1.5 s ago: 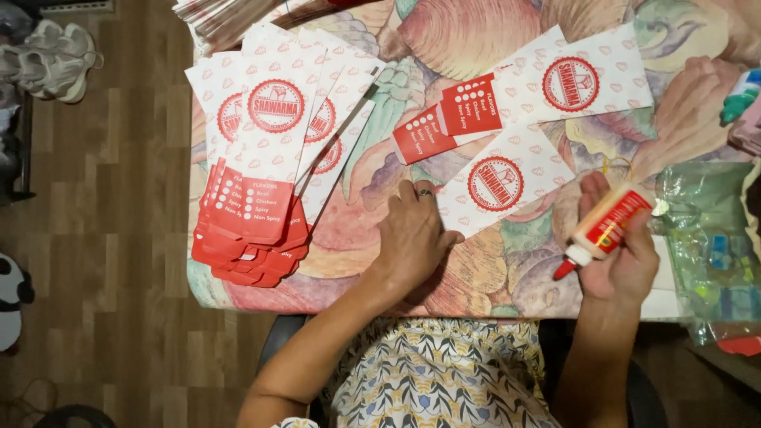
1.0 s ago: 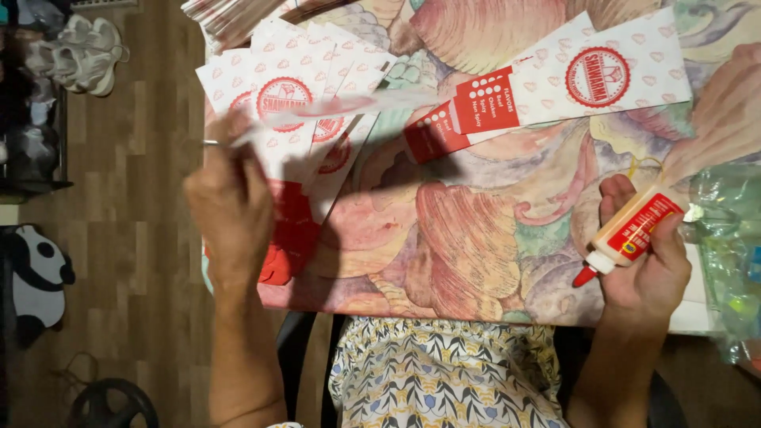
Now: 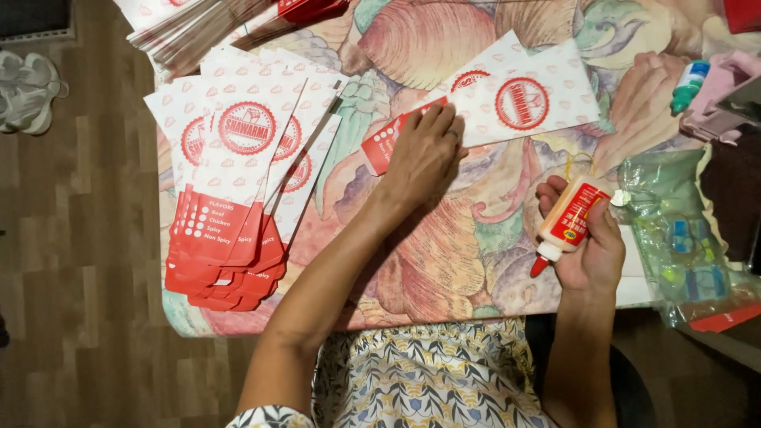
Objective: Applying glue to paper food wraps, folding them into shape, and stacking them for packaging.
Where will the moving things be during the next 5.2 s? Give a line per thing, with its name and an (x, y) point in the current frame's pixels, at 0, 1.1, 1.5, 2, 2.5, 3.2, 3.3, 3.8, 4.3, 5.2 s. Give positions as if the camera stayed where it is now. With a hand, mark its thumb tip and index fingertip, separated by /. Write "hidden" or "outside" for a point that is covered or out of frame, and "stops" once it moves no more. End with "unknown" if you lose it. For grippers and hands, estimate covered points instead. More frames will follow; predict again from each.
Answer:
white glue bottle with red cap: (573, 219) (594, 210) (601, 198) (632, 195) (665, 200) (520, 206) (497, 210) (427, 221) (516, 236) (583, 222)
red and white shawarma wrap: (504, 108) (476, 179) (476, 175) (478, 172) (477, 173) (470, 174) (468, 171) (463, 169) (459, 184) (469, 184)
left hand: (467, 149)/(457, 126) (412, 191)/(404, 202) (412, 190)/(407, 197) (411, 192)/(406, 196) (411, 191)/(402, 200) (409, 187)/(404, 191) (409, 186)/(402, 191) (406, 180)/(402, 187) (439, 235)/(420, 207) (448, 212)/(413, 183)
right hand: (602, 200)/(568, 181) (592, 209)/(626, 203) (597, 194)/(626, 195) (624, 191)/(662, 200) (660, 195)/(699, 202) (508, 209)/(543, 202) (482, 215)/(517, 204) (414, 231)/(441, 215) (539, 233)/(503, 188) (600, 209)/(594, 186)

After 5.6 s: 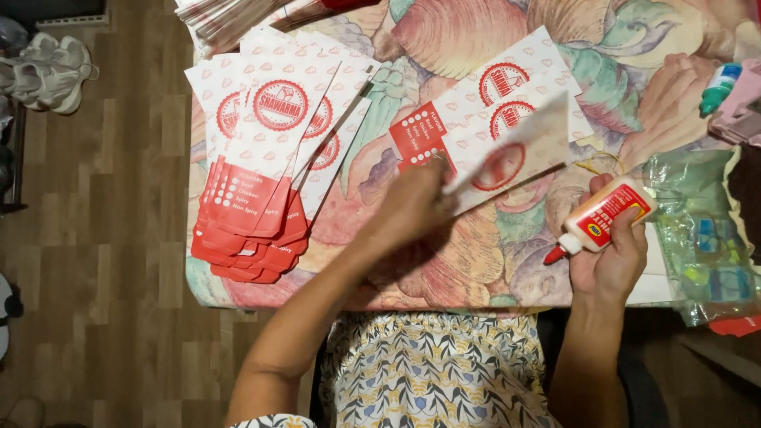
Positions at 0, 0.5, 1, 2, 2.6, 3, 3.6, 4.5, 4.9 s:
white glue bottle with red cap: (604, 218) (605, 218) (606, 218) (578, 205) (659, 186) (614, 194) (449, 226) (565, 231) (571, 223)
red and white shawarma wrap: (487, 170) (252, 148) stops
red and white shawarma wrap: (496, 128) (496, 128) (504, 134) (502, 184) (503, 179) (503, 180) (500, 174) (495, 182) (495, 182)
left hand: (452, 198)/(447, 191) (307, 184)/(263, 147) (491, 176)/(478, 132) (461, 188)/(447, 195) (453, 185)/(446, 192) (450, 182)/(442, 191) (451, 183)/(446, 183) (470, 241)/(481, 213) (464, 265)/(464, 215)
right hand: (634, 206)/(619, 183) (631, 208)/(623, 187) (633, 209)/(622, 186) (571, 208)/(604, 207) (658, 177)/(690, 189) (613, 192)/(646, 198) (440, 240)/(463, 223) (593, 213)/(576, 188) (601, 208)/(587, 185)

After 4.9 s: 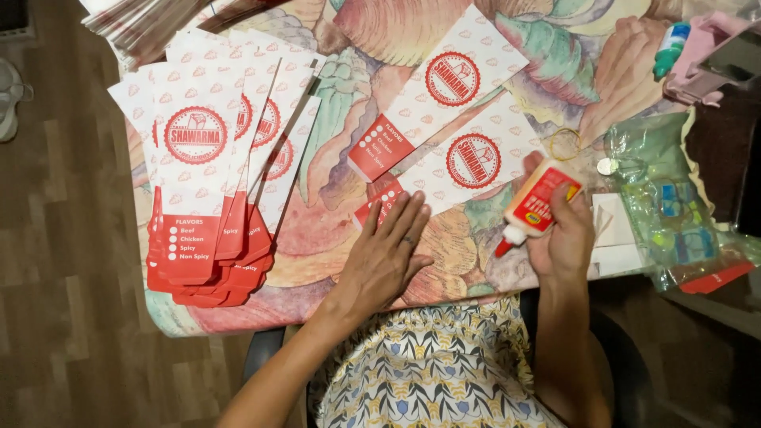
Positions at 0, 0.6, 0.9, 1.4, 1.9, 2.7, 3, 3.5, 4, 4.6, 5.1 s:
white glue bottle with red cap: (539, 203) (584, 208) (588, 212) (590, 210) (588, 209) (583, 210) (584, 212) (578, 210) (588, 214) (588, 146) (530, 110)
red and white shawarma wrap: (459, 170) (451, 179) (442, 177) (441, 172) (448, 170) (447, 171) (452, 165) (181, 173) (191, 173) stops
red and white shawarma wrap: (438, 94) (438, 94) (438, 94) (438, 94) (438, 94) (438, 94) (438, 94) (438, 94) (441, 93) (454, 112) (450, 110)
left hand: (437, 260)/(431, 208) (466, 232)/(452, 225) (521, 183)/(538, 150) (520, 182)/(526, 158) (518, 175)/(510, 173) (503, 182)/(508, 166) (481, 174)/(470, 174) (150, 146)/(104, 115) (428, 145)/(410, 112) (412, 126)/(409, 134) (402, 113)/(394, 129)
right hand: (566, 185)/(551, 162) (624, 195)/(592, 164) (631, 198)/(600, 171) (634, 194)/(595, 168) (630, 193)/(590, 172) (618, 195)/(581, 176) (620, 198)/(573, 180) (613, 192)/(571, 176) (626, 201)/(587, 181) (585, 140)/(624, 132) (526, 111)/(546, 98)

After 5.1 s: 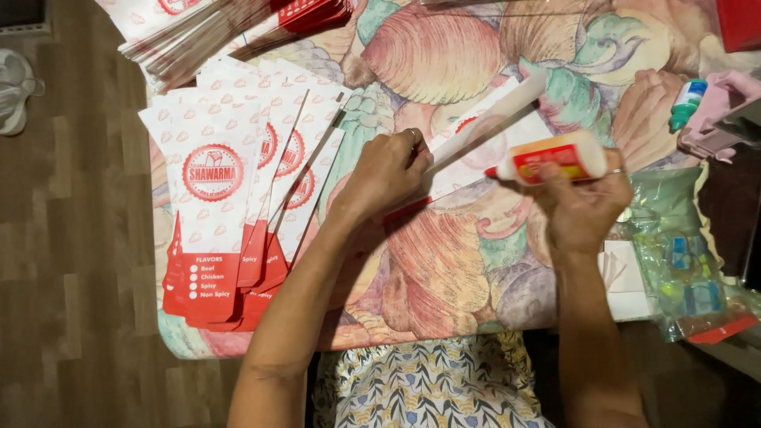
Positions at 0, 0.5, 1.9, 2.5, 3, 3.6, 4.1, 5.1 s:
white glue bottle with red cap: (553, 160) (643, 133) (607, 161) (569, 176) (600, 190) stops
red and white shawarma wrap: (470, 149) (471, 147) (466, 152) (461, 153) (458, 148) (457, 149) (458, 149) (446, 138)
left hand: (425, 153)/(416, 166) (426, 149)/(416, 161) (429, 210)/(438, 206) (428, 199)/(414, 215) (394, 188)/(394, 189) (390, 189)/(394, 189) (441, 183)/(415, 185) (369, 191)/(356, 155)
right hand: (548, 159)/(568, 150) (636, 126)/(668, 138) (616, 154)/(637, 139) (581, 143)/(582, 157) (500, 176)/(499, 170) (505, 169)/(504, 173) (466, 167)/(487, 174) (483, 125)/(538, 90)

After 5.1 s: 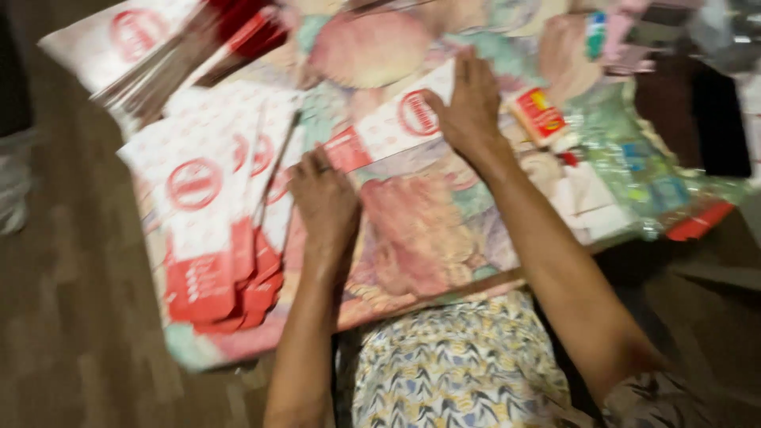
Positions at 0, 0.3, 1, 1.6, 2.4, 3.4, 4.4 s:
red and white shawarma wrap: (196, 208) (196, 208) (207, 196) (212, 198) hidden hidden hidden
red and white shawarma wrap: (402, 121) (409, 118) (386, 251) (385, 263) (232, 186) hidden hidden
fanned stack of shawarma wraps: (218, 207) (218, 207) (228, 200) (233, 204) (231, 202) (247, 135) (390, 124)
left hand: (336, 175)/(317, 144) (342, 178)/(315, 145) (212, 181)/(176, 199) (218, 184)/(182, 203) (238, 214)/(159, 187) (318, 149)/(344, 139) (406, 215)/(331, 126)
right hand: (424, 93)/(462, 51) (398, 126)/(417, 85) (397, 279)/(371, 247) (409, 275)/(382, 265) (255, 219)/(280, 159) (347, 124)/(363, 136) (400, 193)/(425, 126)

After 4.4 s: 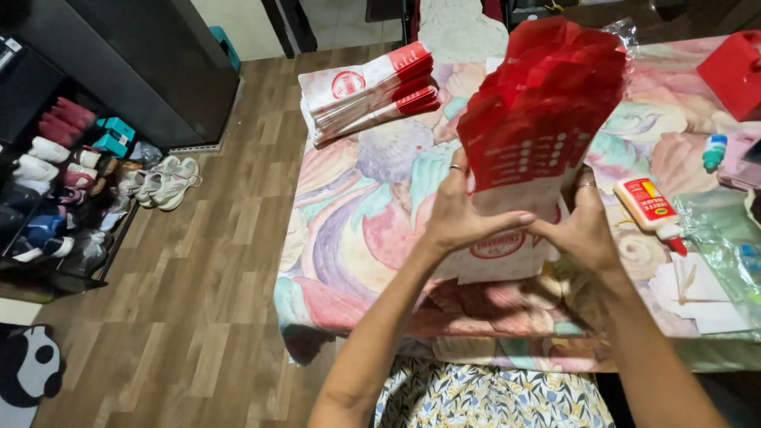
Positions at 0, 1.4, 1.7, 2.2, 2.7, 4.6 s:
fanned stack of shawarma wraps: (529, 155) (568, 155) (561, 157) (561, 153) (546, 163) (574, 162)
left hand: (531, 216)/(491, 140) (582, 212)/(516, 96) (595, 204)/(508, 70) (559, 189)/(502, 84) (533, 227)/(493, 150) (575, 212)/(518, 130)
right hand: (515, 219)/(550, 172) (533, 186)/(563, 145) (528, 181)/(552, 146) (546, 169)/(563, 143) (539, 219)/(551, 182) (572, 176)/(642, 99)

